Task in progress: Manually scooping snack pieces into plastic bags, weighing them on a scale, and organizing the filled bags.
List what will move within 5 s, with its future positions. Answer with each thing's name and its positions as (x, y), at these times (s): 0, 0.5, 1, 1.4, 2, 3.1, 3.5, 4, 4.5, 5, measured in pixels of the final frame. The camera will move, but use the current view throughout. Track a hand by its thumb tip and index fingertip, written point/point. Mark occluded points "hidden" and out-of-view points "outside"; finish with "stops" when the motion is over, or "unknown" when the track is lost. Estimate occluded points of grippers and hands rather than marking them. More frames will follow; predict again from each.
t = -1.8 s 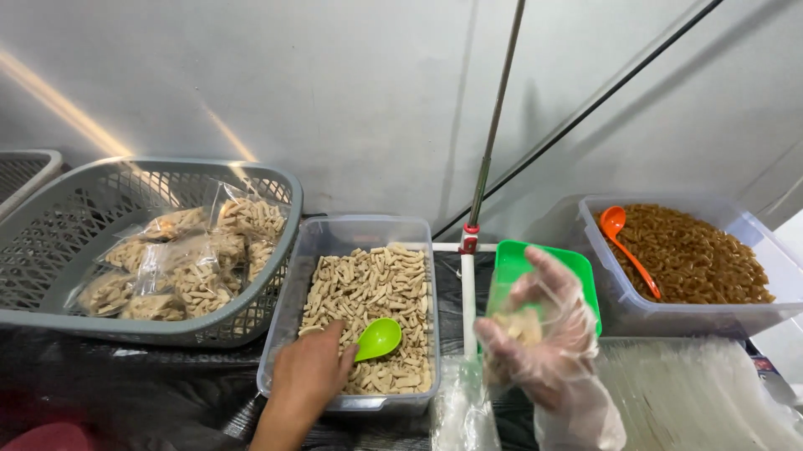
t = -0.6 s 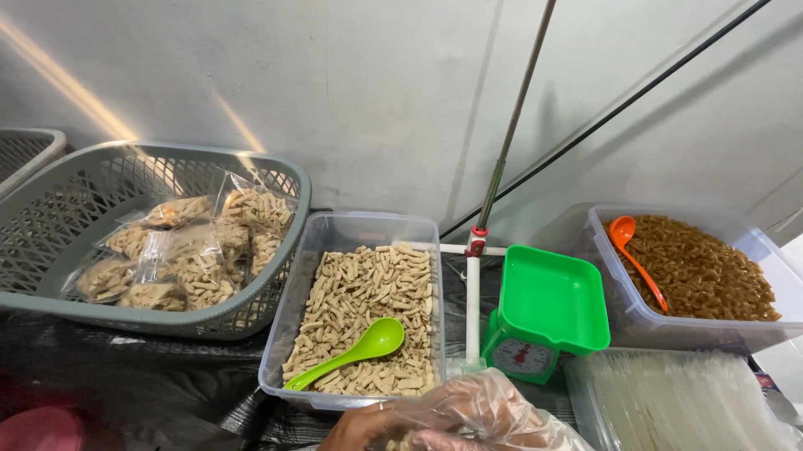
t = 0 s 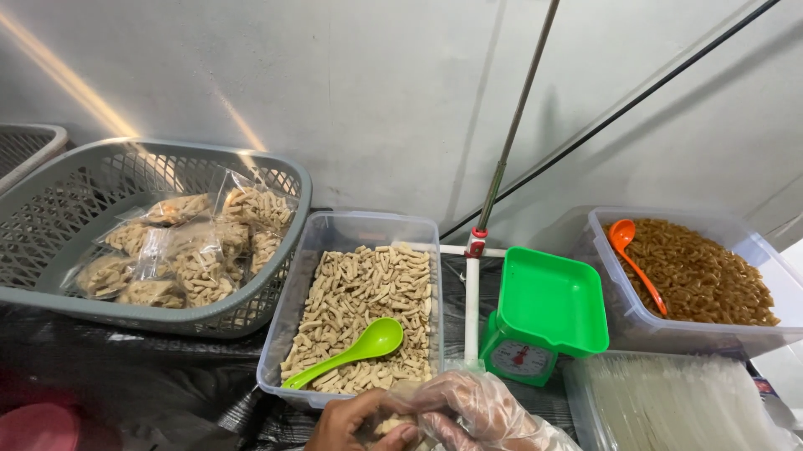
clear plastic zip bag: (404, 428) (412, 429) (415, 433) (416, 434) (418, 428) (422, 435) (420, 436) (415, 433) stops
left hand: (415, 425)/(413, 419) (401, 414)/(403, 398) (403, 421)/(403, 418) (403, 425)/(405, 418) (405, 420)/(410, 406) (408, 426)/(410, 414) (406, 427)/(410, 415) (396, 431)/(401, 415) (379, 413)/(391, 400) (374, 413)/(388, 404)
right hand: (432, 411)/(409, 397) (426, 411)/(433, 360) (430, 416)/(430, 404) (428, 418)/(430, 412) (430, 408)/(431, 411) (430, 418)/(429, 412) (433, 420)/(432, 414) (431, 419)/(434, 418) (416, 412)/(416, 410) (448, 417)/(447, 413)

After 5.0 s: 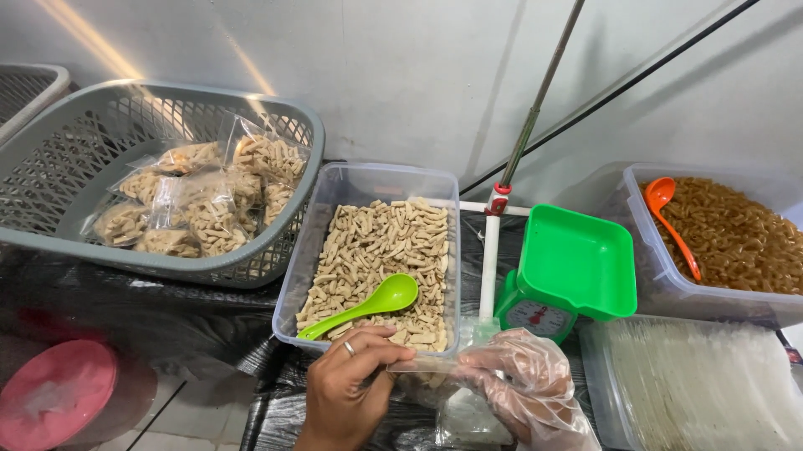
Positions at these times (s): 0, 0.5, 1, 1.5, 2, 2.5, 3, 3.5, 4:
clear plastic zip bag: (425, 380) (434, 387) (422, 381) (400, 326) (299, 172) (184, 180) (139, 190) stops
left hand: (393, 359)/(407, 351) (407, 369)/(408, 359) (397, 365)/(405, 366) (302, 293)/(309, 288) (213, 259)/(197, 227) (119, 221)/(96, 232) (166, 235)/(128, 221) (302, 263)/(285, 234) unknown
right hand: (466, 366)/(465, 363) (465, 379)/(473, 375) (432, 382)/(430, 367) (362, 405)/(373, 330) (221, 239)/(260, 239) (93, 195)/(151, 180) (136, 207)/(164, 191) (301, 239)/(310, 240) (497, 323)/(499, 336)

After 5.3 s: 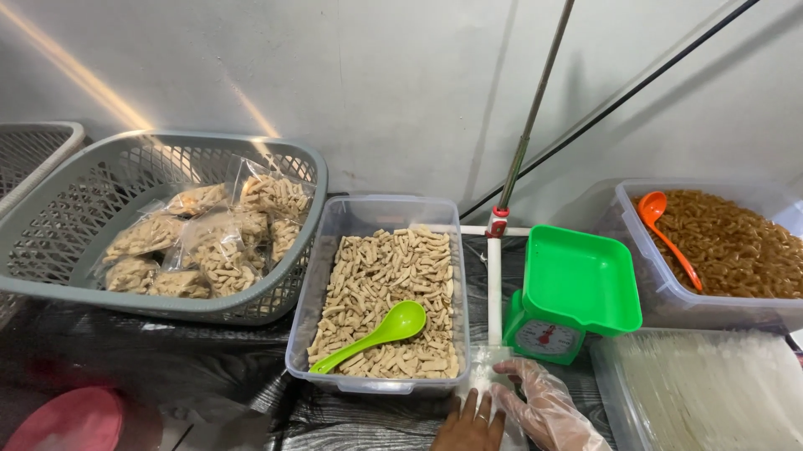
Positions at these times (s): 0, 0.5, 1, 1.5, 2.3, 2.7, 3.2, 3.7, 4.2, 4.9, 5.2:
clear plastic zip bag: (487, 393) (486, 403) (506, 409) (517, 398) (442, 364) (418, 367) (413, 337) (414, 335) (419, 340) (421, 345) (425, 349)
left hand: (500, 440)/(500, 413) outside/(498, 446) (519, 414)/(512, 398) (503, 391)/(488, 359) (490, 400)/(433, 321) (479, 388)/(466, 336) (403, 356)/(355, 297) (371, 333)/(354, 306) (371, 333)/(368, 324) (362, 327)/(365, 334) (371, 333)/(371, 335)
right hand: (500, 387)/(498, 370) (503, 393)/(501, 375) (523, 413)/(514, 389) (544, 374)/(545, 373) (469, 394)/(470, 355) (475, 379)/(447, 384) (473, 373)/(455, 347) (464, 374)/(450, 349) (472, 379)/(457, 350) (474, 381)/(458, 344) (469, 390)/(460, 344)

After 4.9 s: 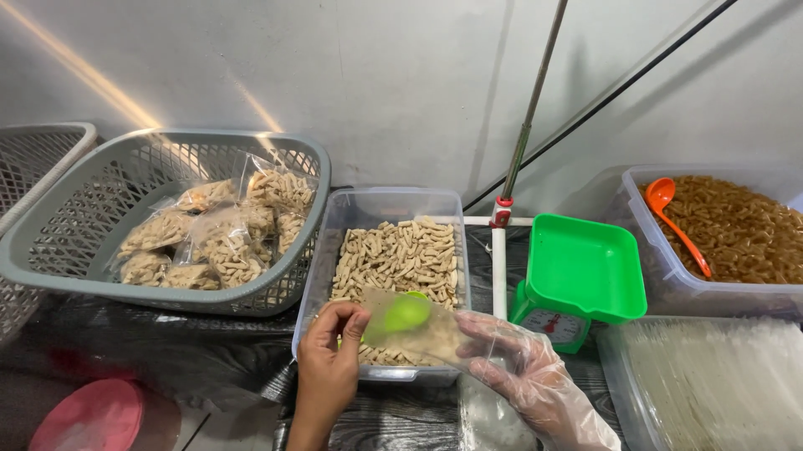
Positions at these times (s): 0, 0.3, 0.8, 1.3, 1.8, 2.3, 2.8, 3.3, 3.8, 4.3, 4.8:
clear plastic zip bag: (420, 330) (424, 334) (428, 333) (427, 332) (427, 332) (427, 316) (415, 300) (459, 377) (491, 370) (552, 308) (528, 310)
left hand: (364, 314)/(367, 321) (372, 319)/(373, 321) (361, 313)/(365, 317) (365, 319)/(362, 327) (361, 323)/(359, 332) (457, 369)/(454, 332) (447, 336)/(428, 311) (488, 419)/(464, 335) (503, 428)/(489, 318) (365, 298)/(351, 285) (353, 335)/(350, 331)
right hand: (473, 365)/(459, 329) (469, 373)/(461, 329) (466, 374)/(467, 320) (474, 382)/(476, 323) (476, 382)/(476, 319) (457, 359)/(464, 308) (466, 385)/(479, 315) (482, 422)/(479, 343) unknown

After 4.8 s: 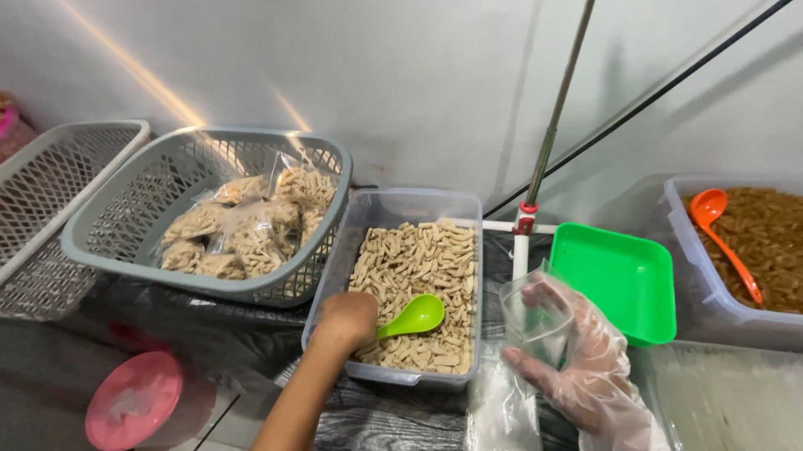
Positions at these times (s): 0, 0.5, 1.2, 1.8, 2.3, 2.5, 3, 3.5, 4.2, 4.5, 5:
green plastic scoop: (404, 323) (400, 321) (380, 275) (392, 305) (422, 327) (422, 325) (405, 300) (380, 282) (416, 290) (426, 275) (386, 267)
clear plastic zip bag: (537, 319) (519, 321) (516, 323) (508, 323) (506, 320) (504, 318) (486, 314) (478, 310) (476, 311) (491, 307) (527, 303)
left hand: (366, 330)/(364, 326) (388, 341)/(379, 326) (360, 307)/(363, 294) (373, 324)/(375, 333) (405, 336)/(395, 345) (417, 338)/(401, 335) (387, 318)/(377, 302) (360, 303)/(342, 292) (369, 325)/(392, 300) (370, 320)/(402, 292) (365, 293)/(370, 280)
right hand: (507, 352)/(539, 276) (493, 355)/(519, 279) (492, 359)/(516, 283) (484, 357)/(507, 282) (483, 353)/(505, 281) (480, 351)/(505, 277) (470, 347)/(497, 275) (470, 340)/(497, 283) (469, 339)/(499, 283) (471, 323)/(503, 269) (491, 316)/(528, 269)

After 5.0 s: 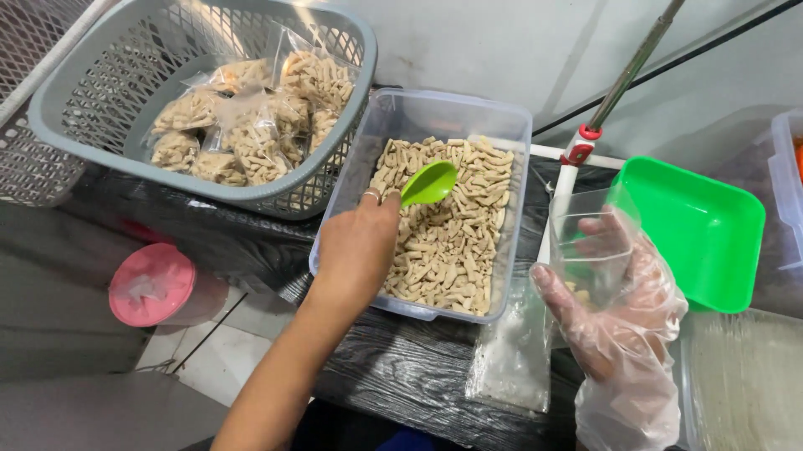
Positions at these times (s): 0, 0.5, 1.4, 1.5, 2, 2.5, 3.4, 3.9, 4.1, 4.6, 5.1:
green plastic scoop: (414, 190) (417, 194) (430, 247) (425, 251) (427, 260) (429, 266) (417, 205) (426, 162) (436, 150) (405, 195) (470, 142)
clear plastic zip bag: (590, 257) (584, 255) (576, 256) (579, 256) (571, 253) (566, 253) (510, 237) (491, 195) (506, 196) (570, 246) (572, 249)
left hand: (385, 218)/(392, 204) (398, 223)/(399, 216) (410, 262)/(400, 265) (406, 261)/(395, 264) (404, 276)/(415, 259) (407, 274)/(407, 259) (375, 221)/(380, 203) (382, 197)/(389, 187) (384, 204)/(392, 186) (376, 208)/(386, 204) (439, 166)/(445, 157)
right hand: (540, 266)/(599, 214) (540, 270)/(592, 220) (534, 271)/(591, 213) (535, 270)/(592, 214) (530, 272)/(584, 214) (528, 274)/(578, 212) (488, 266)/(523, 205) (470, 211)/(524, 168) (472, 213)/(535, 171) (527, 249)/(593, 193) (532, 257)/(591, 201)

